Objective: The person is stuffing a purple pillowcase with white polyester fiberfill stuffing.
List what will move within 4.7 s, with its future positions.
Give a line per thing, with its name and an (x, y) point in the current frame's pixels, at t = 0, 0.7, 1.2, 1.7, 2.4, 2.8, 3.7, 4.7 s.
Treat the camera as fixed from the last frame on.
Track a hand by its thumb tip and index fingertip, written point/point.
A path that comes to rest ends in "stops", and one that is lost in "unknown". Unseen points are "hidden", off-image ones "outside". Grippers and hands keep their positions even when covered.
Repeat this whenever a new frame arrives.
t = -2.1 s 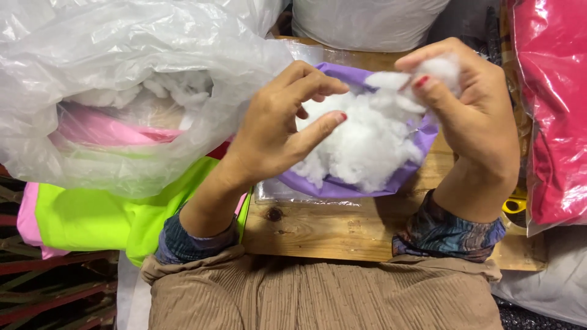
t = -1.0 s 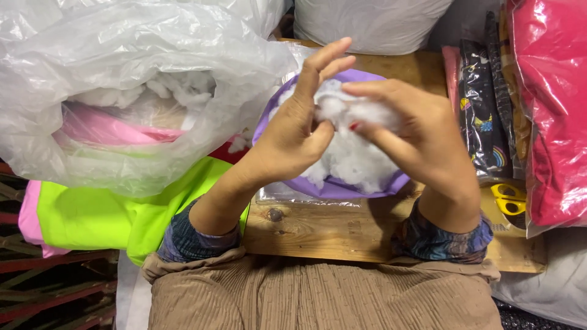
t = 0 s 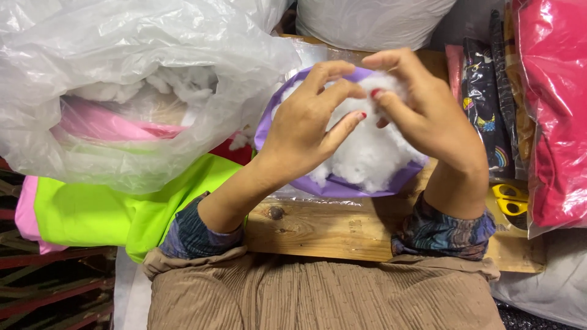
white fiberfill tuft: (382, 93) (392, 93) (432, 71) (375, 77) (402, 90) (395, 96) (377, 86) hidden
left hand: (357, 113)/(358, 97) (374, 122)/(359, 74) (340, 98)/(341, 94) (337, 117)/(336, 110) (364, 118)/(363, 105) (370, 127)/(356, 112) (344, 85)/(333, 92) (383, 137)/(374, 71)
right hand: (378, 94)/(366, 66) (393, 90)/(381, 64) (442, 65)/(440, 39) (373, 71)/(364, 50) (421, 84)/(409, 56) (416, 91)/(402, 63) (372, 122)/(393, 75) (356, 123)/(357, 92)

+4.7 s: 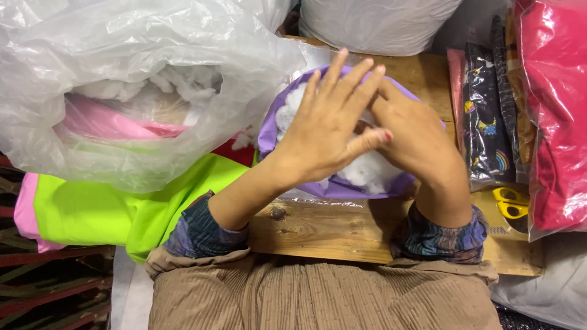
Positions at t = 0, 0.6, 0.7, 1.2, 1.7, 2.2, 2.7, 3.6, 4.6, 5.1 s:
small white fiberfill tuft: hidden hidden (389, 103) (386, 107) (474, 77) (386, 114) (438, 98) hidden hidden hidden
left hand: (387, 139)/(379, 73) (378, 145)/(366, 81) (377, 141)/(373, 83) (371, 113)/(373, 92) (337, 90)/(340, 86) (366, 117)/(367, 80) (348, 98)/(347, 76) (331, 139)/(333, 104) (305, 167)/(298, 129) (130, 85)/(126, 78)
right hand: (359, 124)/(361, 93) (376, 126)/(374, 99) (382, 117)/(380, 94) (389, 113)/(394, 101) (486, 73)/(499, 66) (380, 135)/(383, 128) (438, 107)/(470, 79) (339, 132)/(341, 98) (307, 159)/(310, 116) (145, 88)/(137, 78)

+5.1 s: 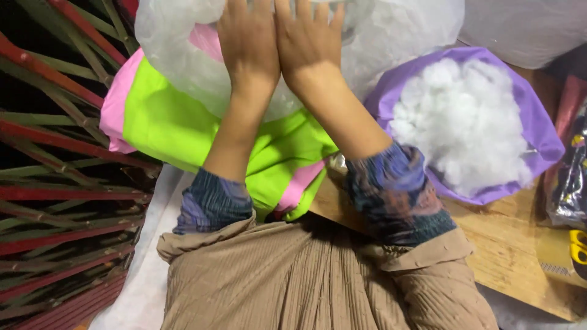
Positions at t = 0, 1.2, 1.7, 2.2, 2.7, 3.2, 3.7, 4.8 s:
large white fiberfill clump: hidden (321, 67) (357, 89) (558, 32) (537, 67) (545, 67) (507, 68) (526, 63)
left hand: (268, 13)/(267, 4) (323, 97)/(309, 27) (347, 115)/(349, 40) (577, 19)/outside (555, 87)/outside (519, 82)/(578, 38) (498, 75)/(515, 70) (502, 85)/(539, 49)
right hand: (284, 21)/(280, 7) (349, 84)/(347, 34) (363, 97)/(359, 78) (561, 60)/(564, 49) (537, 75)/(534, 69) (569, 75)/outside outside (545, 95)/(559, 95)

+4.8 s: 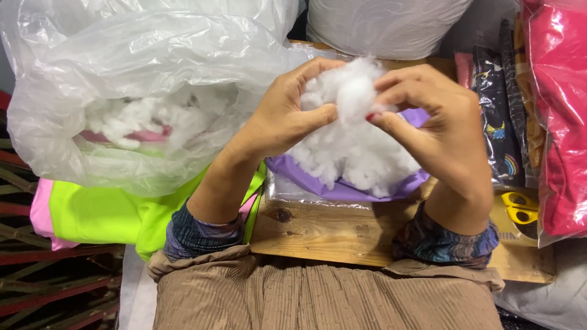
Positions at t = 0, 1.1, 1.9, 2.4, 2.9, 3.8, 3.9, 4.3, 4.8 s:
large white fiberfill clump: (343, 90) (323, 55) (336, 78) (346, 90) (310, 73) (330, 89) (329, 89) (337, 93) (344, 104)
left hand: (337, 110)/(350, 75) (319, 79)/(316, 53) (335, 91)/(338, 75) (341, 91)/(346, 83) (313, 75)/(311, 72) (332, 96)/(335, 83) (330, 97)/(334, 82) (342, 112)/(352, 78) (343, 123)/(360, 92)
right hand: (367, 112)/(375, 109) (398, 117)/(414, 126) (395, 94)/(420, 76) (382, 95)/(388, 93) (506, 78)/(519, 68) (324, 143)/(339, 139) (328, 146)/(358, 147) (382, 151)/(379, 98) (386, 96)/(391, 95)

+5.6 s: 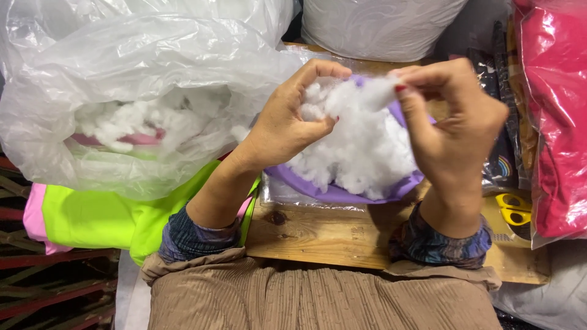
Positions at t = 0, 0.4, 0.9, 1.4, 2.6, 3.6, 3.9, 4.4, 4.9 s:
large white fiberfill clump: (328, 101) (335, 105) (324, 100) (320, 90) (326, 110) (333, 100) (335, 91) (341, 92) (331, 89)
left hand: (335, 115)/(348, 78) (333, 127)/(353, 70) (328, 117)/(344, 56) (332, 109)/(338, 50) (329, 124)/(342, 42) (336, 97)/(336, 51) (346, 111)/(342, 50) (351, 114)/(360, 64) (345, 96)/(341, 99)
right hand: (400, 77)/(407, 79) (338, 121)/(342, 81) (405, 94)/(415, 92) (391, 101)/(402, 98) (413, 104)/(417, 94) (348, 104)/(341, 92) (355, 101)/(351, 91) (359, 98)/(359, 90) (352, 126)/(364, 80)

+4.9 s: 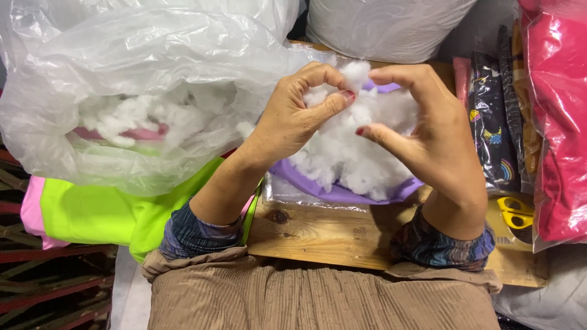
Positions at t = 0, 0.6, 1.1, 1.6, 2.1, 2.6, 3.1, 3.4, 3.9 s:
large white fiberfill clump: (339, 88) (320, 89) (351, 108) (324, 98) (318, 88) (350, 97) (323, 93) (317, 86) (355, 94)
left hand: (353, 95)/(349, 98) (346, 92)/(335, 98) (358, 117)/(355, 113) (347, 111)/(348, 94) (328, 106)/(347, 70) (350, 115)/(357, 75) (345, 109)/(352, 73) (334, 104)/(341, 61) (338, 99)/(348, 55)
right hand: (360, 126)/(374, 79) (430, 107)/(433, 99) (363, 122)/(373, 120) (410, 108)/(443, 89) (409, 87)/(415, 71) (357, 118)/(367, 102) (427, 98)/(440, 86) (440, 96)/(465, 76) (340, 119)/(357, 86)

